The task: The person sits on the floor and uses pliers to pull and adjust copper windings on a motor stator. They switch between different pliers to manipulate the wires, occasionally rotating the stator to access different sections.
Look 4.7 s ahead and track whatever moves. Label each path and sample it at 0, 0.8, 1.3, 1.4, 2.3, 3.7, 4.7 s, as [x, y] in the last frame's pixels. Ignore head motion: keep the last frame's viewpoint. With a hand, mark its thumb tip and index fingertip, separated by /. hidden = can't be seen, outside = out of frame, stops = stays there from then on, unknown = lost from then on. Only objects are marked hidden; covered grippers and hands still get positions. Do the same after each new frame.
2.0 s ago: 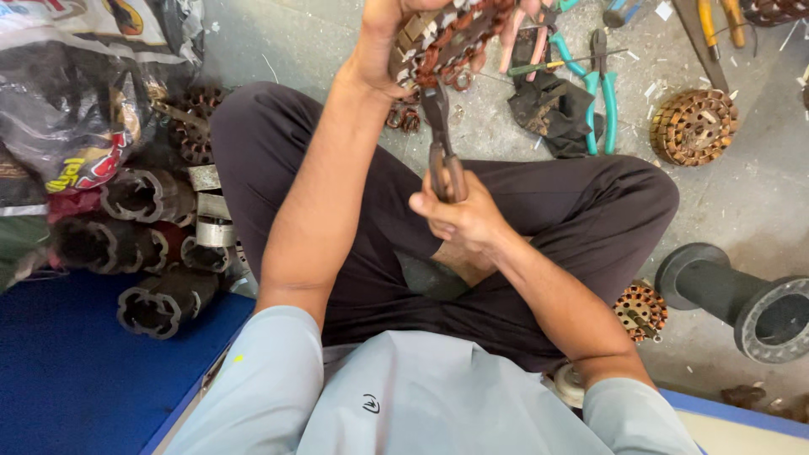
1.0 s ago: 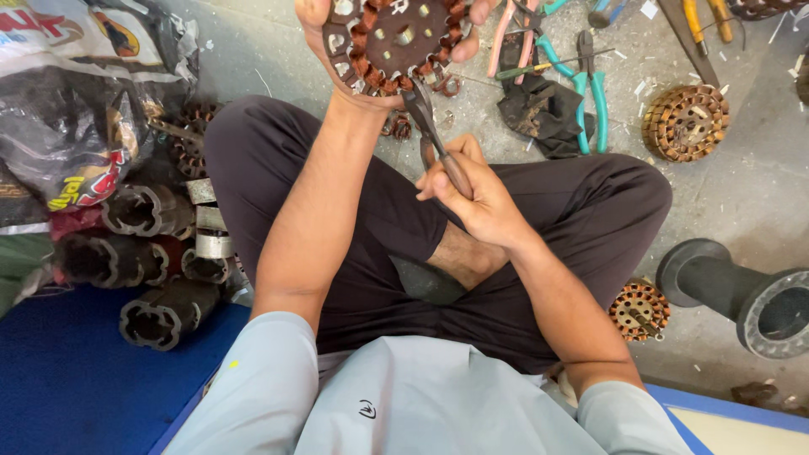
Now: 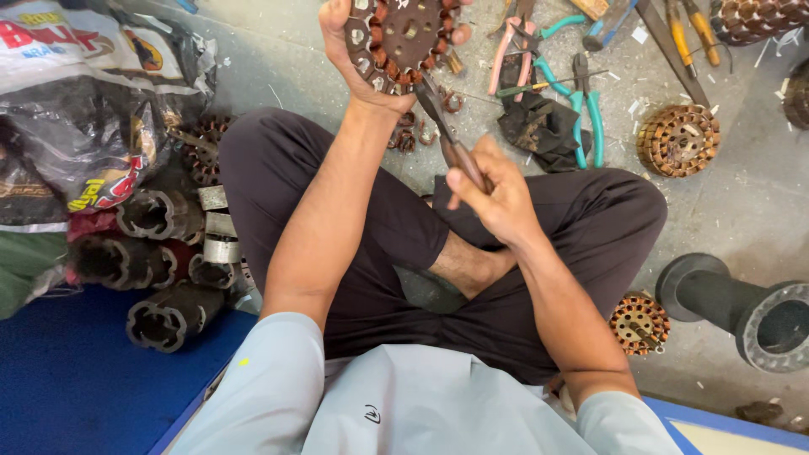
round motor stator with copper windings: [402, 30] [393, 22] [386, 26] [385, 25] [391, 27] [390, 31] [397, 42]
brown-handled cutting pliers: [450, 139] [440, 151] [434, 161] [439, 155] [440, 143] [423, 154] [439, 154]
left hand: [333, 5]/outside [310, 1]/outside [303, 10]/outside [297, 13]/outside [327, 7]/[408, 6] outside [333, 21]/[424, 13]
right hand: [449, 181]/[459, 194] [439, 248]/[429, 184] [471, 259]/[425, 193] [450, 257]/[421, 188] [444, 208]/[433, 181] [456, 246]/[425, 188] [456, 230]/[430, 179]

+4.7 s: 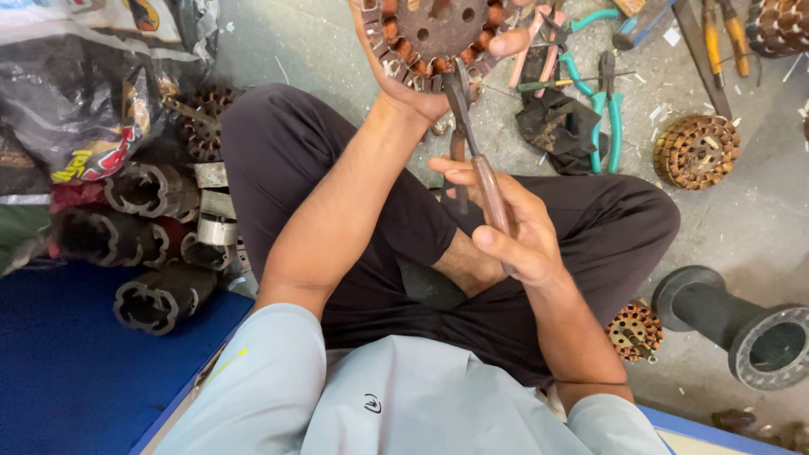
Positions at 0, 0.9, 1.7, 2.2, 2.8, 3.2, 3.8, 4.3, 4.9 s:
round motor stator with copper windings: [434, 19] [442, 33] [460, 27] [453, 7] [442, 1] [441, 1] outside outside [469, 15]
brown-handled cutting pliers: [469, 152] [470, 168] [459, 160] [464, 149] [466, 144] [462, 143] [472, 153] [463, 160] [459, 161]
left hand: outside outside outside outside outside outside outside outside outside/[483, 4]
right hand: [480, 235]/[454, 176] [529, 253]/[464, 186] [436, 211]/[465, 216] [456, 249]/[472, 199] [494, 240]/[477, 187] [464, 234]/[464, 192] [506, 258]/[480, 204] [554, 280]/[477, 214] [539, 271]/[467, 201]

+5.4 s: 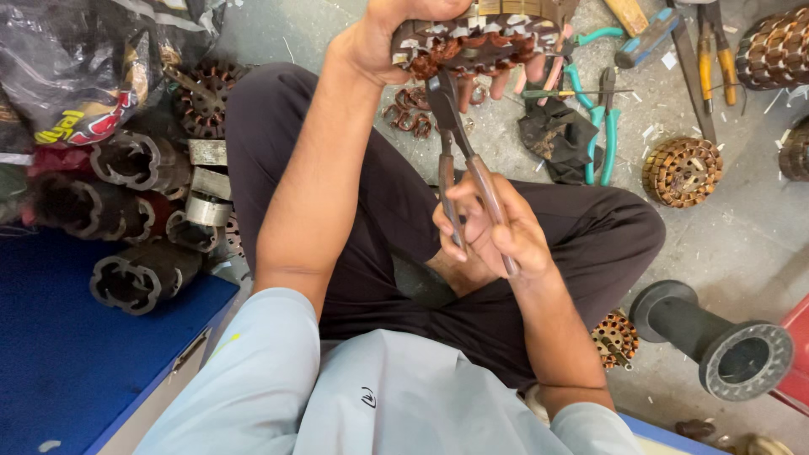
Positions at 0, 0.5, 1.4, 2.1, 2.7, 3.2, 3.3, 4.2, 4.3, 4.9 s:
round motor stator with copper windings: [477, 38] [520, 93] [505, 37] [464, 10] [450, 9] [479, 26] [467, 19] [479, 38] [493, 42] [438, 7]
brown-handled cutting pliers: [460, 157] [463, 162] [469, 156] [480, 147] [464, 151] [459, 176] [461, 168] [468, 157] [475, 157] [521, 137]
left hand: [457, 2]/[530, 43] [534, 99]/[573, 81] outside/[562, 15] outside outside outside/[534, 3] outside outside/[538, 19] outside/[553, 15] outside
right hand: [504, 230]/[453, 187] [442, 190]/[428, 203] [439, 187]/[444, 184] [505, 265]/[482, 187] [481, 265]/[460, 188] [442, 284]/[440, 200] [451, 269]/[443, 193] [463, 187]/[451, 172] [449, 175]/[449, 200] [491, 172]/[498, 167]

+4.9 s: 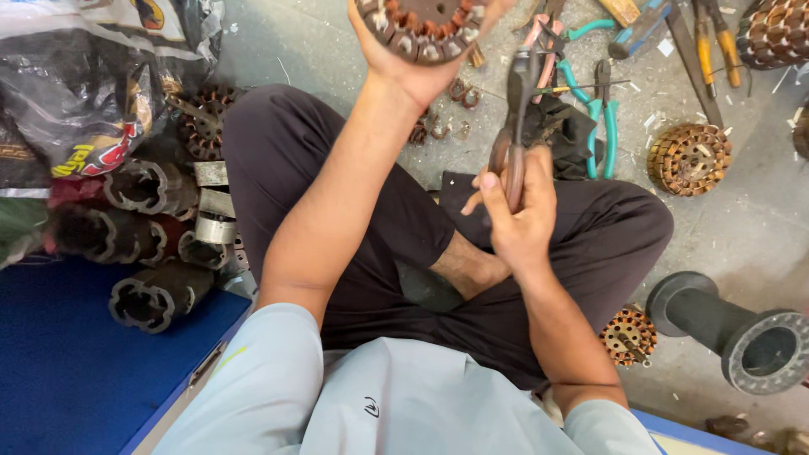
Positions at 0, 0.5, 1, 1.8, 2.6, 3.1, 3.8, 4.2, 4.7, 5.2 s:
round motor stator with copper windings: [421, 13] [433, 24] [434, 43] [451, 86] [462, 122] [412, 39] [426, 32] [412, 35] [397, 46] [402, 40]
brown-handled cutting pliers: [513, 133] [468, 160] [458, 164] [444, 205] [435, 207] [468, 163] [457, 152] [441, 176] [423, 186] [427, 172]
left hand: outside outside/[465, 2] [482, 12]/[483, 53] [515, 109]/[466, 146] [521, 53]/[515, 133] [451, 1]/[473, 26] [399, 11]/[448, 4] outside/[433, 4] outside/[446, 33] [418, 10]/[448, 28]
right hand: [485, 171]/[493, 165] [590, 247]/[488, 204] [605, 213]/[477, 180] [559, 283]/[452, 232] [418, 274]/[430, 257] [476, 232]/[482, 208] [495, 262]/[466, 191] [556, 271]/[464, 219] [504, 293]/[432, 230] [502, 276]/[433, 214]

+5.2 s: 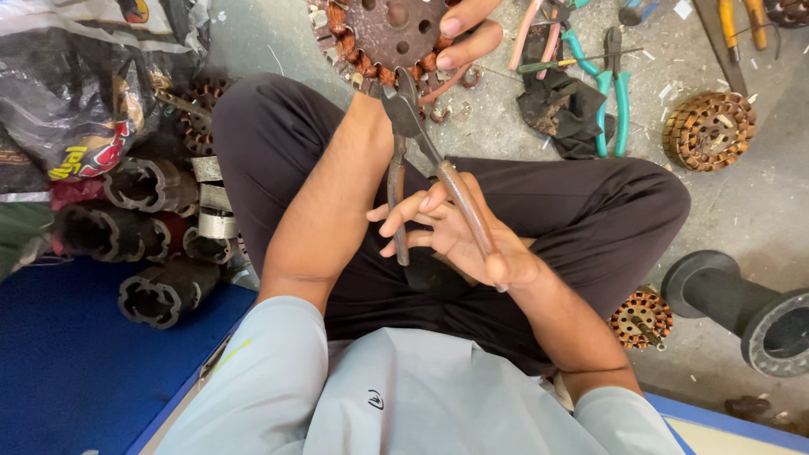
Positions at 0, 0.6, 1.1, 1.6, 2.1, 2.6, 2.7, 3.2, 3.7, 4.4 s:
round motor stator with copper windings: [389, 23] [384, 20] [377, 36] [377, 42] [415, 36] [411, 18] [398, 21] [411, 42] [418, 60] [438, 64]
brown-handled cutting pliers: [421, 162] [428, 162] [423, 171] [431, 181] [446, 169] [484, 161] [458, 170] [441, 172] [441, 188] [434, 193]
left hand: outside/[438, 6] outside/[431, 9] outside/[431, 17] outside/[430, 3] outside/[468, 16] outside outside outside/[474, 31] outside/[455, 50] [486, 11]/[495, 72]
right hand: [500, 269]/[428, 205] [448, 277]/[424, 195] [426, 231]/[428, 217] [414, 217]/[431, 207] [416, 231]/[442, 219] [556, 278]/[489, 208] [576, 265]/[473, 209] [594, 211]/[460, 200] [519, 252]/[458, 221] [420, 268]/[423, 251]

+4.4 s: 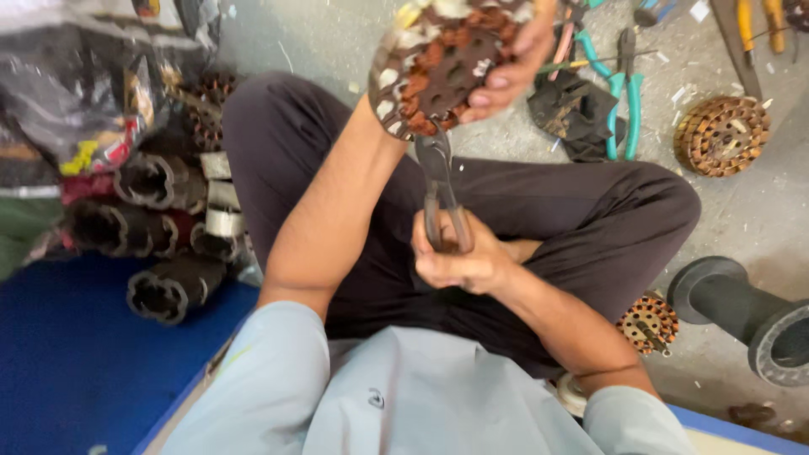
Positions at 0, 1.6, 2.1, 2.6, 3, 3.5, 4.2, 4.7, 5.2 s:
round motor stator with copper windings: [449, 63] [472, 9] [388, 6] [412, 11] [438, 17] [462, 18] [440, 10] [457, 33] [412, 28]
brown-handled cutting pliers: [441, 192] [470, 145] [422, 178] [453, 174] [448, 166] [472, 165] [456, 171] [467, 173] [466, 155]
left hand: [499, 10]/[505, 72] outside outside unknown
right hand: [426, 268]/[429, 251] [518, 253]/[492, 185] [458, 278]/[439, 204] [544, 284]/[475, 212] [538, 280]/[470, 204] [543, 283]/[484, 201] [535, 289]/[470, 208] [621, 260]/[483, 202] [575, 255]/[485, 190]

